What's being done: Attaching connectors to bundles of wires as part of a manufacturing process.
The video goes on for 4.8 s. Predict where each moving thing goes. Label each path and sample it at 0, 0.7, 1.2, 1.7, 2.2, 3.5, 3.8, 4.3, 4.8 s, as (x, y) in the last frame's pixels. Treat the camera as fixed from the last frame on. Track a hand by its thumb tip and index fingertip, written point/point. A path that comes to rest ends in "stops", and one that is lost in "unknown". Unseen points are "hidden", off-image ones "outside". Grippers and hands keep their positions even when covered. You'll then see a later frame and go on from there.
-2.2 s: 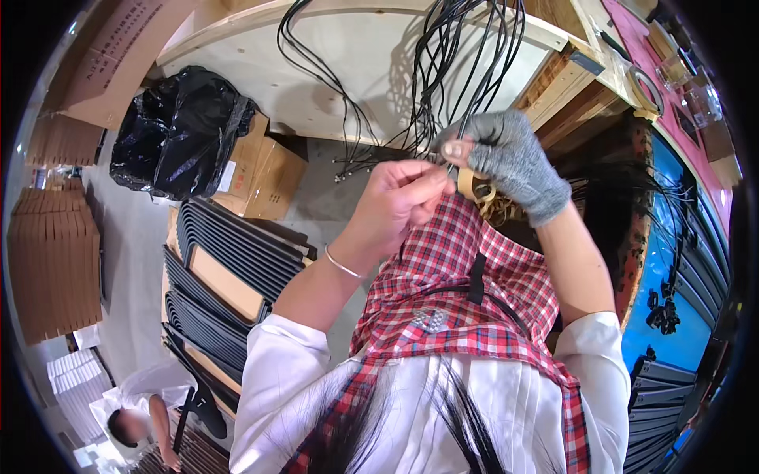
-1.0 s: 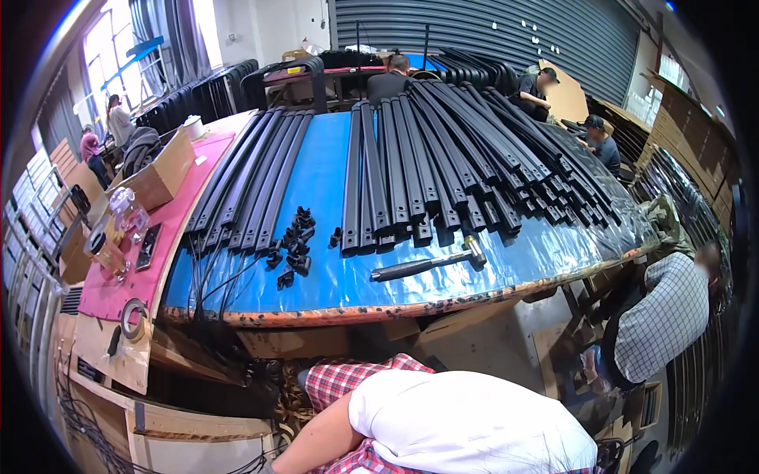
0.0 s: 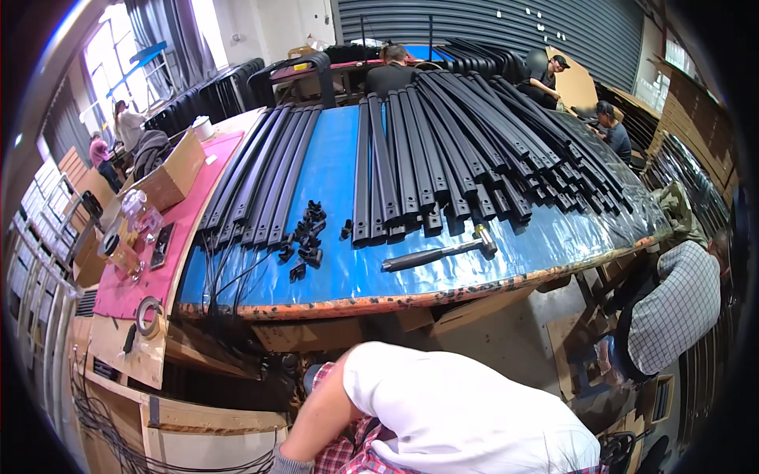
black tape strip with tan backing: hidden hidden hidden outside (240, 457) outside outside outside outside
right hand: outside outside outside (215, 465)/(234, 471) (189, 347)/(191, 374) outside outside outside outside

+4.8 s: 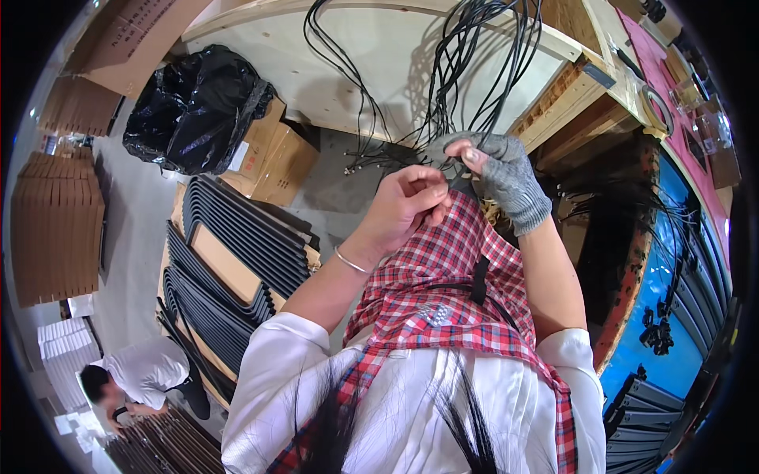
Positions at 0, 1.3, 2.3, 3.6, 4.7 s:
black cable: (483, 116) (501, 113) (507, 121) (491, 110) (483, 114)
left hand: (442, 183)/(447, 181) (451, 198)/(455, 212) (456, 179)/(461, 185) (471, 132)/(483, 144) (439, 138)/(448, 144)
right hand: (466, 153)/(453, 155) (468, 176)/(468, 177) (467, 166)/(478, 169) (437, 203)/(447, 201) (472, 157)/(469, 161)

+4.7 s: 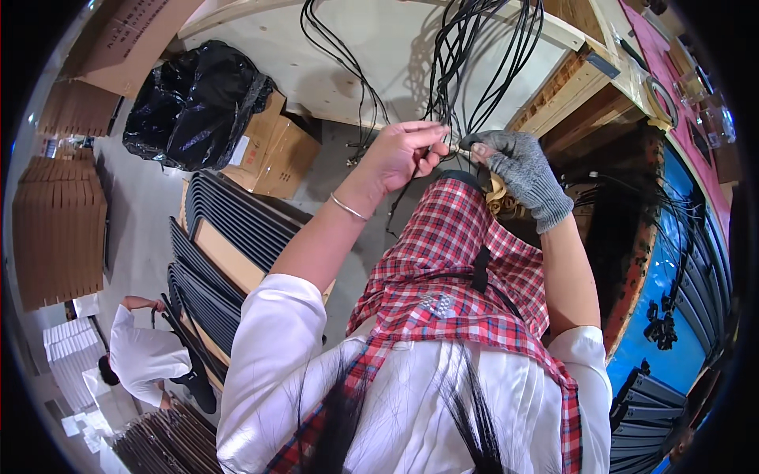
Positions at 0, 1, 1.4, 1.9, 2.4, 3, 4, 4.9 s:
black cable: (486, 104) (474, 87) (488, 83) (503, 114) (478, 102) (492, 108) (533, 120) (510, 84)
black tape strip with tan backing: (465, 152) (469, 156) (494, 184) (518, 160) (548, 127) (493, 181) hidden (588, 233)
left hand: (442, 129)/(451, 136) (457, 135)/(463, 146) (446, 146)/(447, 153) (467, 180)/(466, 199) (421, 123)/(408, 107) (479, 183)/(472, 187) (463, 195)/(466, 198) (455, 126)/(442, 110)
right hand: (476, 148)/(473, 152) (458, 128)/(445, 114) (455, 122)/(457, 128) (467, 158)/(474, 165) (570, 52)/(568, 61) (472, 151)/(492, 165) (479, 189)/(481, 174) (632, 217)/(623, 212)

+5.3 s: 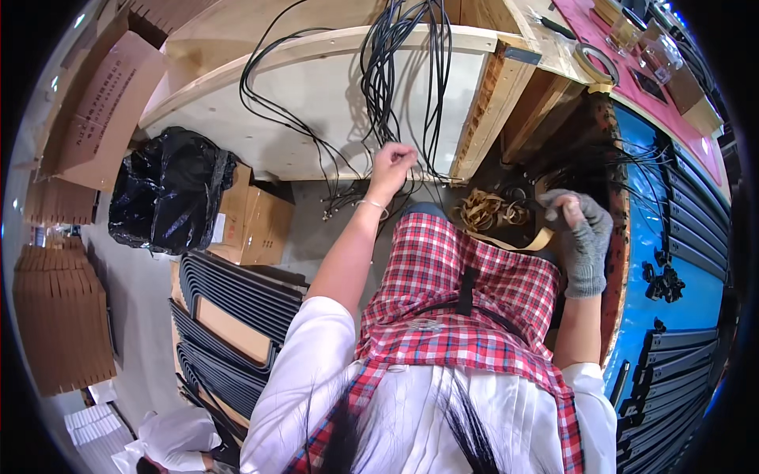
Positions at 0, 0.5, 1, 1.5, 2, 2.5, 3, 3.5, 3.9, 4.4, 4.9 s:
black cable: hidden (380, 152) (428, 165) (374, 186) (408, 169) (453, 155) (489, 146) (485, 151) (485, 144) (466, 133) (431, 165)
black tape strip with tan backing: (537, 242) (527, 239) (445, 250) (422, 246) (397, 240) (421, 246) (427, 221) (428, 225) (438, 229) (438, 239) (438, 247)
left hand: (422, 153)/(419, 153) (378, 192)/(381, 201) (429, 242)/(447, 246) (378, 214)/(413, 227) (360, 224)/(369, 220) (387, 237)/(393, 238) (401, 225)/(413, 222) (417, 204)/(434, 202) (415, 204)/(429, 202) (424, 194)/(426, 179) (416, 267)/(412, 272)
right hand: (567, 206)/(555, 208) (548, 212)/(537, 216) (449, 237)/(436, 227) (435, 225)/(423, 225) (407, 252)/(415, 245) (412, 223)/(414, 225) (435, 228)/(441, 237) (441, 221)/(444, 225) (430, 199)/(419, 164) (432, 176)/(435, 169) (434, 258)/(425, 232)

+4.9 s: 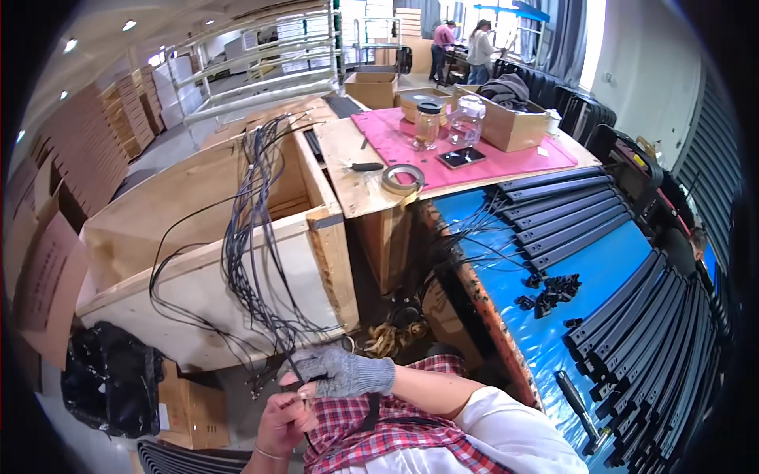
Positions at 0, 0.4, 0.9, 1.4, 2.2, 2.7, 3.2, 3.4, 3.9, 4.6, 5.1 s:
black cable: (280, 338) (281, 320) (294, 315) (320, 341) (344, 303) (275, 330) (297, 332) (303, 326) (286, 329) stops
black tape strip with tan backing: (308, 388) (312, 393) (313, 391) (324, 400) (327, 386) (329, 378) (341, 352) (333, 361) (379, 367) (308, 365) (292, 362)
left hand: (302, 406)/(300, 410) (292, 382)/(295, 384) (303, 390)/(308, 395) (343, 430)/(342, 432) (322, 401)/(327, 402) (299, 363)/(308, 362) (321, 378)/(324, 377) (337, 368)/(342, 369) (302, 368)/(310, 364) (289, 364)/(298, 373) (278, 363)/(289, 357)
right hand: (302, 395)/(293, 381) (289, 369)/(302, 364) (297, 380)/(298, 376) (347, 418)/(344, 410) (316, 367)/(325, 373) (329, 358)/(331, 371) (367, 309)/(356, 334) (346, 326)/(343, 350) (378, 313)/(364, 320) (308, 344)/(306, 350) (297, 362)/(298, 364)

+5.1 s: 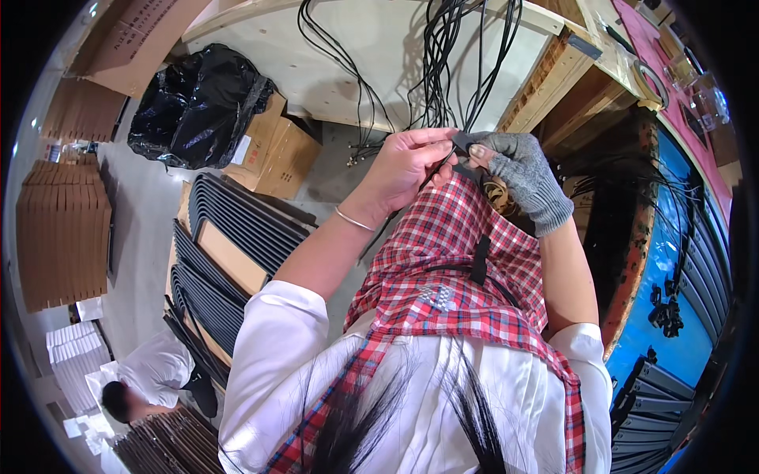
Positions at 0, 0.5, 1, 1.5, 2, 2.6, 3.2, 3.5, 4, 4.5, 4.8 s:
black cable: (480, 101) (480, 95) (493, 79) (480, 64) (480, 56) (489, 61) (490, 77) (498, 78) stops
black tape strip with tan backing: (463, 146) (465, 144) (475, 130) (475, 155) (460, 140) (458, 137) (477, 160) (480, 147) (482, 163) (493, 157) (488, 148)
left hand: (444, 137)/(458, 140) (448, 142)/(463, 139) (459, 122)/(469, 122) (461, 124)/(467, 128) (441, 128)/(445, 131) (445, 127)/(446, 128) (465, 150)/(470, 160) (461, 145)/(466, 153) (467, 149)/(468, 160) (468, 163)/(472, 173) (473, 156)/(475, 169)
right hand: (476, 150)/(468, 153) (480, 145)/(469, 147) (487, 137)/(483, 143) (476, 113)/(467, 118) (461, 123)/(439, 106) (451, 111)/(462, 118) (461, 131)/(470, 136) (471, 124)/(472, 131) (471, 134)/(472, 130) (509, 125)/(500, 135) (491, 119)/(490, 131)

